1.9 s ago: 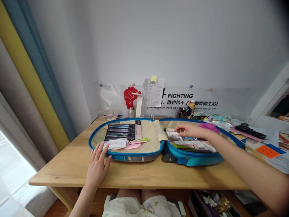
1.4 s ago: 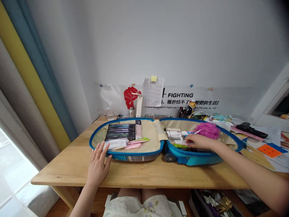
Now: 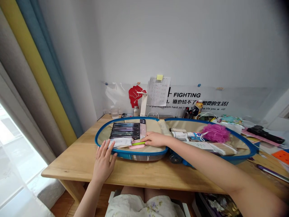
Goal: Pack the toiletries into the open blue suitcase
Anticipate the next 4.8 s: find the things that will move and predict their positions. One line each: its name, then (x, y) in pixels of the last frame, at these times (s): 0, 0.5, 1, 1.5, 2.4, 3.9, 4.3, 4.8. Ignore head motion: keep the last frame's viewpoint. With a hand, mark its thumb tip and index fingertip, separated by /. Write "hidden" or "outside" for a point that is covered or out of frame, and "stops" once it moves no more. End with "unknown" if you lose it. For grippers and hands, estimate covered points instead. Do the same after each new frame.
pink bath pouf: (215, 133) (215, 133) (213, 133) (206, 122) (106, 132) stops
right hand: (145, 143)/(139, 142) (153, 133)/(149, 128) (200, 135)/(202, 126) (207, 120)/(209, 117) (111, 130)/(107, 130) (203, 148)/(192, 142) (186, 136)/(182, 133) (186, 131)/(185, 132)

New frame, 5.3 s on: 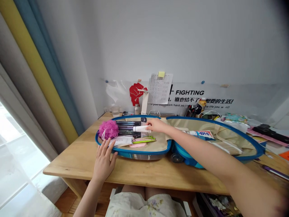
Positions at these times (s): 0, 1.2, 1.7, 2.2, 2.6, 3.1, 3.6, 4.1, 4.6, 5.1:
small white tube: (142, 128) (141, 137) stops
toothpaste tube with blue and red print: (202, 134) hidden (197, 133) (197, 131) (173, 113) (121, 130) (122, 132) (126, 131) stops
right hand: (147, 129)/(146, 128) (168, 120)/(166, 120) (195, 133)/(196, 131) (198, 129)/(200, 129) (175, 114)/(173, 112) (126, 132)/(125, 128) (126, 130)/(125, 128) (161, 114)/(160, 115) (185, 130)/(179, 128) (183, 130)/(179, 129)

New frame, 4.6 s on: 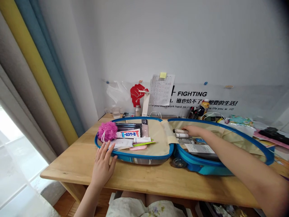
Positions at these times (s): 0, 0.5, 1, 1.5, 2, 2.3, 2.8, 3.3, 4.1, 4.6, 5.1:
beige bottle with dark cap: (180, 131) (180, 131) (175, 117) (123, 138) stops
small white bottle: (182, 136) (182, 136) (182, 136) (182, 136) (182, 136) (182, 136) (180, 134) (141, 121) (123, 130) stops
right hand: (187, 133)/(181, 131) (186, 133)/(181, 131) (177, 122)/(175, 119) (129, 138)/(130, 137) (131, 130)/(132, 129) (169, 124)/(170, 124) (182, 137)/(182, 134) (144, 124)/(143, 121) (123, 130)/(125, 129) (128, 124)/(128, 123) (179, 133)/(180, 132)

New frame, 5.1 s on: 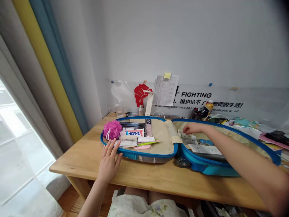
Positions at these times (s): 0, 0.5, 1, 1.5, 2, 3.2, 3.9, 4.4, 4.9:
small translucent gray bottle: (188, 137) (188, 141) (164, 118) (128, 125) stops
long white box: (205, 149) (205, 149) (205, 149) (205, 149) (205, 149) (205, 149) (198, 126) (130, 116) (124, 121)
right hand: (183, 134)/(184, 133) (190, 146)/(188, 144) (163, 120)/(164, 122) (129, 126)/(131, 124) (135, 122)/(135, 121) (213, 153)/(199, 146) (208, 130)/(199, 122) (138, 121)/(136, 113) (132, 124)/(129, 117)

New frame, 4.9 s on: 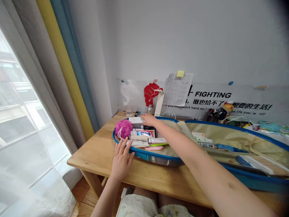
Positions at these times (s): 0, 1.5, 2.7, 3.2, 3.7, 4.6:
black cylindrical bottle: hidden (244, 152) (153, 143) (151, 145) (149, 144) (146, 146)
left hand: (131, 151)/(132, 140) (132, 152)/(132, 140) (143, 142)/(142, 133) (142, 144)/(143, 137) (140, 147)/(142, 138) (139, 148)/(141, 140)
right hand: (143, 124)/(140, 117) (259, 160)/(243, 148) (157, 139)/(153, 130) (212, 141)/(208, 139) (205, 140)/(206, 141) unknown

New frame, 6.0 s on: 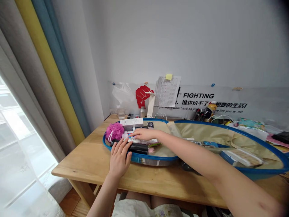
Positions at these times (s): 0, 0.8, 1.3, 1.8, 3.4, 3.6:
clear bottle with white cap: (197, 143) (194, 142) (193, 142) hidden (134, 135) (134, 135)
right hand: (135, 136)/(129, 136) (201, 145)/(195, 143) (202, 145)/(194, 142) unknown

